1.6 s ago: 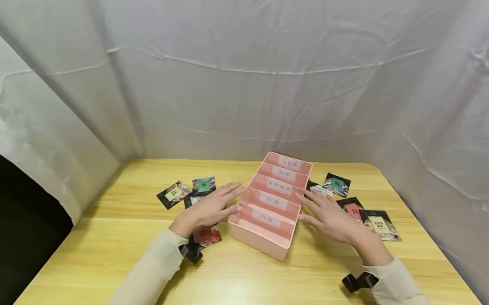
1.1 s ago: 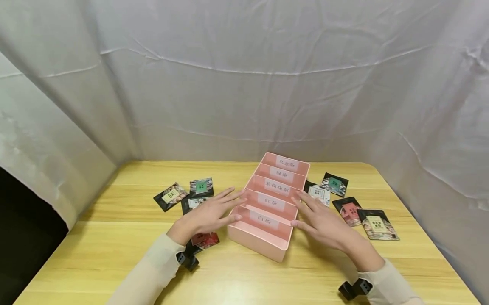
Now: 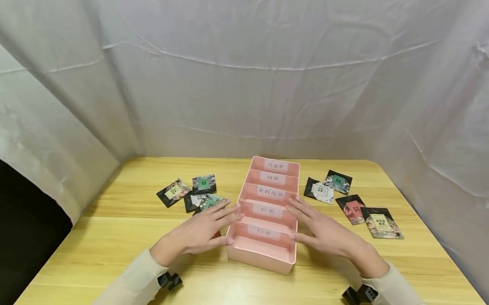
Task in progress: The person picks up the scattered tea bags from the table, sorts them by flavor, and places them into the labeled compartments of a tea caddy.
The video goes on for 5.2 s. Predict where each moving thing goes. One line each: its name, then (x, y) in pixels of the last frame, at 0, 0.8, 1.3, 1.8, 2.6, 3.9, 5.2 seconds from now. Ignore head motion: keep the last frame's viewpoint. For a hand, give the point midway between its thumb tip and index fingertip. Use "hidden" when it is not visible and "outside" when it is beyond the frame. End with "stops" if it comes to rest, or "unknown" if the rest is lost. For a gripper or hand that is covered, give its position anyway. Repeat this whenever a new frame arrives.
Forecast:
yellow and black tea bag: (381, 223) (381, 223) (381, 223) (381, 223) (381, 223) (381, 215) (334, 194)
left hand: (240, 226) (242, 220) (242, 218) (244, 210) stops
right hand: (289, 217) (293, 220) (291, 223) (314, 214) (372, 206) (384, 215) (344, 183)

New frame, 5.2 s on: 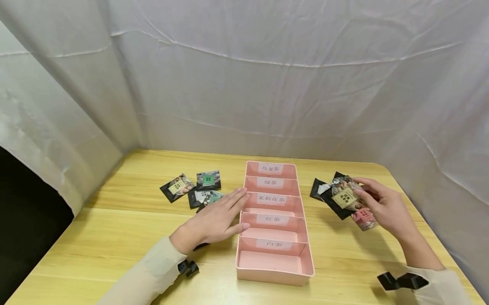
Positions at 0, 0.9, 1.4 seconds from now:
yellow and black tea bag: (345, 198) (301, 180) (287, 166)
right hand: (354, 186) (306, 165) (289, 151)

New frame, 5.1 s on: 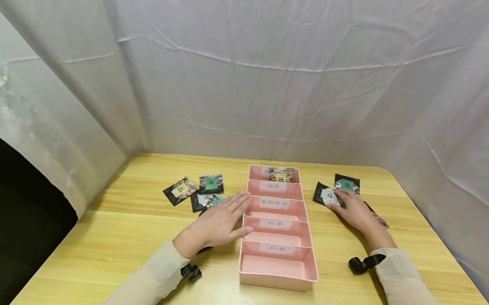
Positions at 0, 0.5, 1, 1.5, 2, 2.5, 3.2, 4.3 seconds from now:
white and black tea bag: (328, 197) (328, 197) (326, 199) (326, 198) (327, 189) (327, 187) (314, 197) (281, 244)
right hand: (332, 196) (332, 198) (329, 199) (330, 192) (337, 180) (335, 176) (322, 185) (279, 227)

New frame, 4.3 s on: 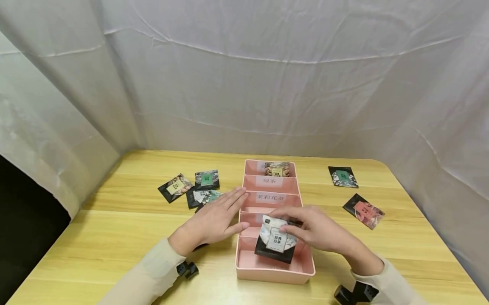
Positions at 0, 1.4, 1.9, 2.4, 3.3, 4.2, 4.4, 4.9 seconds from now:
white and black tea bag: (277, 239) (272, 255) stops
right hand: (276, 223) (300, 222) (324, 206) (343, 195) (366, 200) (369, 213) (368, 215) (372, 213)

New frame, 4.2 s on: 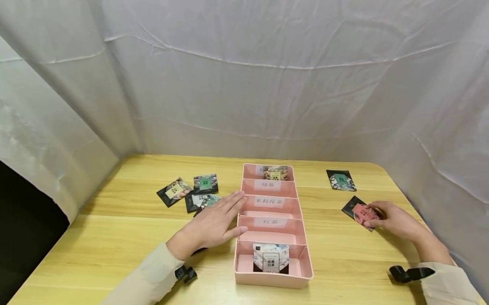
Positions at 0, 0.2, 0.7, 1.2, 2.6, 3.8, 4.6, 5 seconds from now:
red and black tea bag: (361, 213) (362, 214) (364, 214) (362, 208) (339, 196) (285, 212) (278, 226) (275, 231)
right hand: (367, 215) (366, 217) (370, 215) (367, 203) (345, 183) (289, 197) (277, 213) (273, 221)

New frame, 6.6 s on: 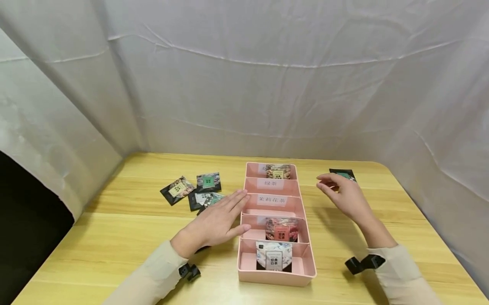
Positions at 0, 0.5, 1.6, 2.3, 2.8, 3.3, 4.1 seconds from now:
right hand: (319, 181) (337, 174) (344, 175) (347, 177) (349, 177) (350, 178) (355, 172)

